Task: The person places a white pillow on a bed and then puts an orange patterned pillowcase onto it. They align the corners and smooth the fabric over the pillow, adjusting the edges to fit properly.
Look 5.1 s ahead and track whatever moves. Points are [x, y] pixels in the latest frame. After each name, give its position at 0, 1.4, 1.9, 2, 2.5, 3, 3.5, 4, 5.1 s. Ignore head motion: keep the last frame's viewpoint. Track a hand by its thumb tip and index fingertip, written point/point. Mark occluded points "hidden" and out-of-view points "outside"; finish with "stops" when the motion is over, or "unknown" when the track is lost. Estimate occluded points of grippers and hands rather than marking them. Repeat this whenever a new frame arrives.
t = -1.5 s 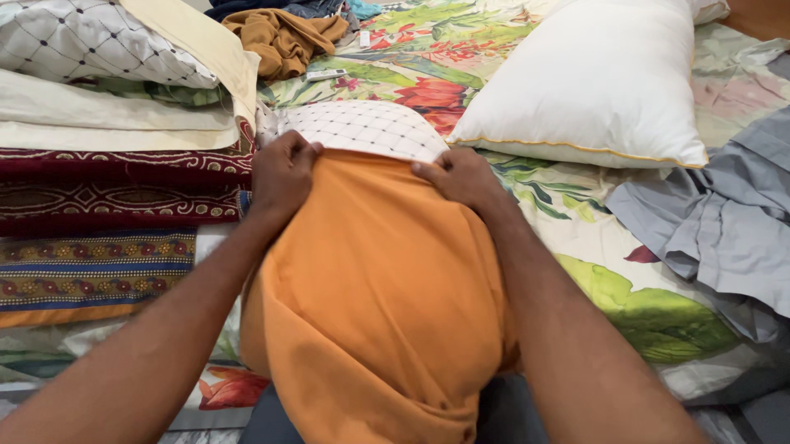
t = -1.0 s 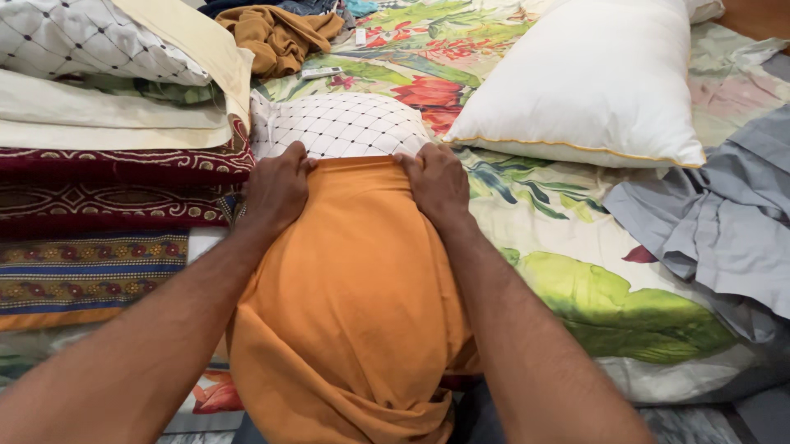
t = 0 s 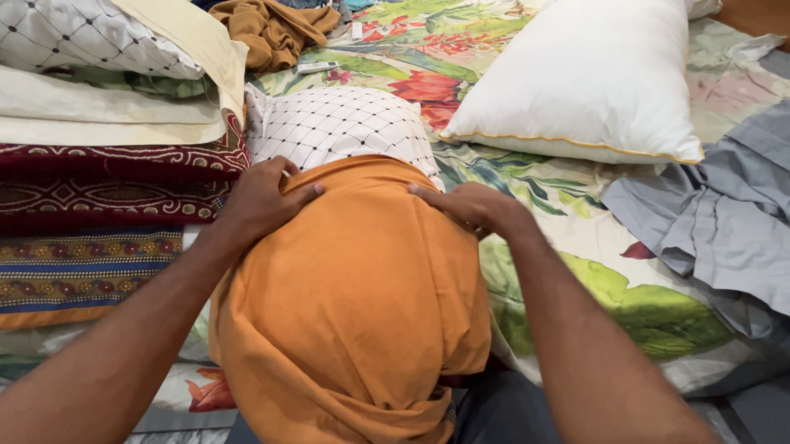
orange pillowcase with patterned border: [352, 290] [380, 233] [367, 238] [367, 239] [368, 235] [369, 238] [380, 234] [388, 232] [407, 255]
white pillow with diamond grid pattern: [343, 128] [399, 89] [397, 90] [400, 91] [397, 89] [399, 87] [404, 87] [404, 91] [399, 92]
left hand: [321, 190]/[294, 178] [323, 234]/[292, 221] [283, 208]/[263, 188] [291, 193]/[294, 221] [296, 213]/[310, 217] [293, 240]/[297, 206] [300, 220]/[321, 196] [304, 201]/[328, 193] [298, 239]/[317, 209]
right hand: [413, 192]/[453, 226] [427, 187]/[460, 176] [441, 160]/[456, 181] [434, 165]/[455, 178] [482, 204]/[472, 231] [464, 244]/[476, 249] [455, 215]/[504, 266] [491, 188]/[470, 194] [513, 277]/[499, 301]

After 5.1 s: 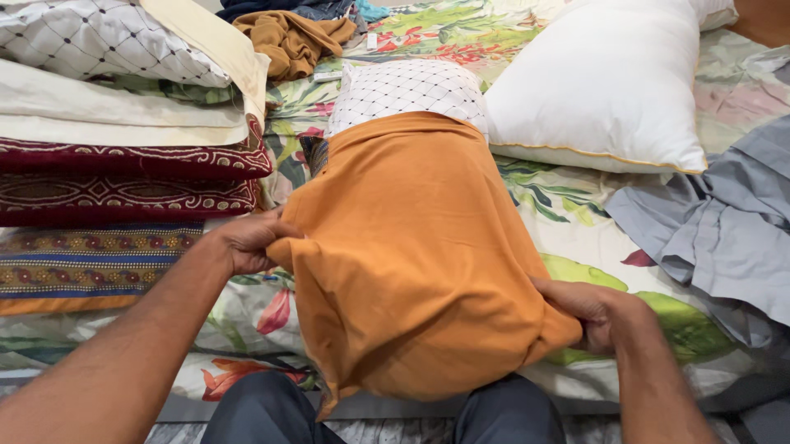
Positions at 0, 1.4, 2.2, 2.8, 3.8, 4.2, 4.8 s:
orange pillowcase with patterned border: [413, 253] [425, 271] [399, 275] [380, 230] [413, 269] [383, 260] [418, 266]
white pillow with diamond grid pattern: [407, 92] [405, 110] [402, 105] hidden [391, 115] [397, 104] [367, 102]
left hand: [307, 236]/[325, 207] [319, 189]/[311, 189] [318, 173]/[340, 190] outside/[363, 6] [317, 175]/[326, 187] [337, 187]/[347, 196] [313, 198]/[319, 195]
right hand: [519, 275]/[504, 300] [478, 175]/[490, 138] [360, 157]/[397, 115] [392, 75]/[391, 70] [398, 173]/[407, 149] [360, 141]/[354, 134] [451, 135]/[461, 130]

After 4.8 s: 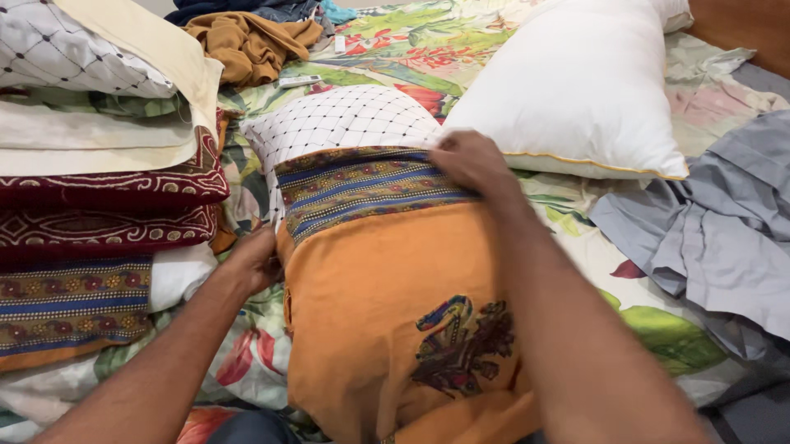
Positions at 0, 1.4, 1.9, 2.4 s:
orange pillowcase with patterned border: [401, 290] [382, 301] [364, 295] [368, 295]
white pillow with diamond grid pattern: [346, 122] [377, 136] [354, 139] [397, 131]
left hand: [290, 221]/[296, 217] [392, 163]/[375, 177] [374, 185]/[362, 181] [331, 142]/[323, 142]
right hand: [433, 156]/[442, 150] [445, 187]/[454, 188] [447, 152]/[448, 152] [333, 185]/[357, 155]

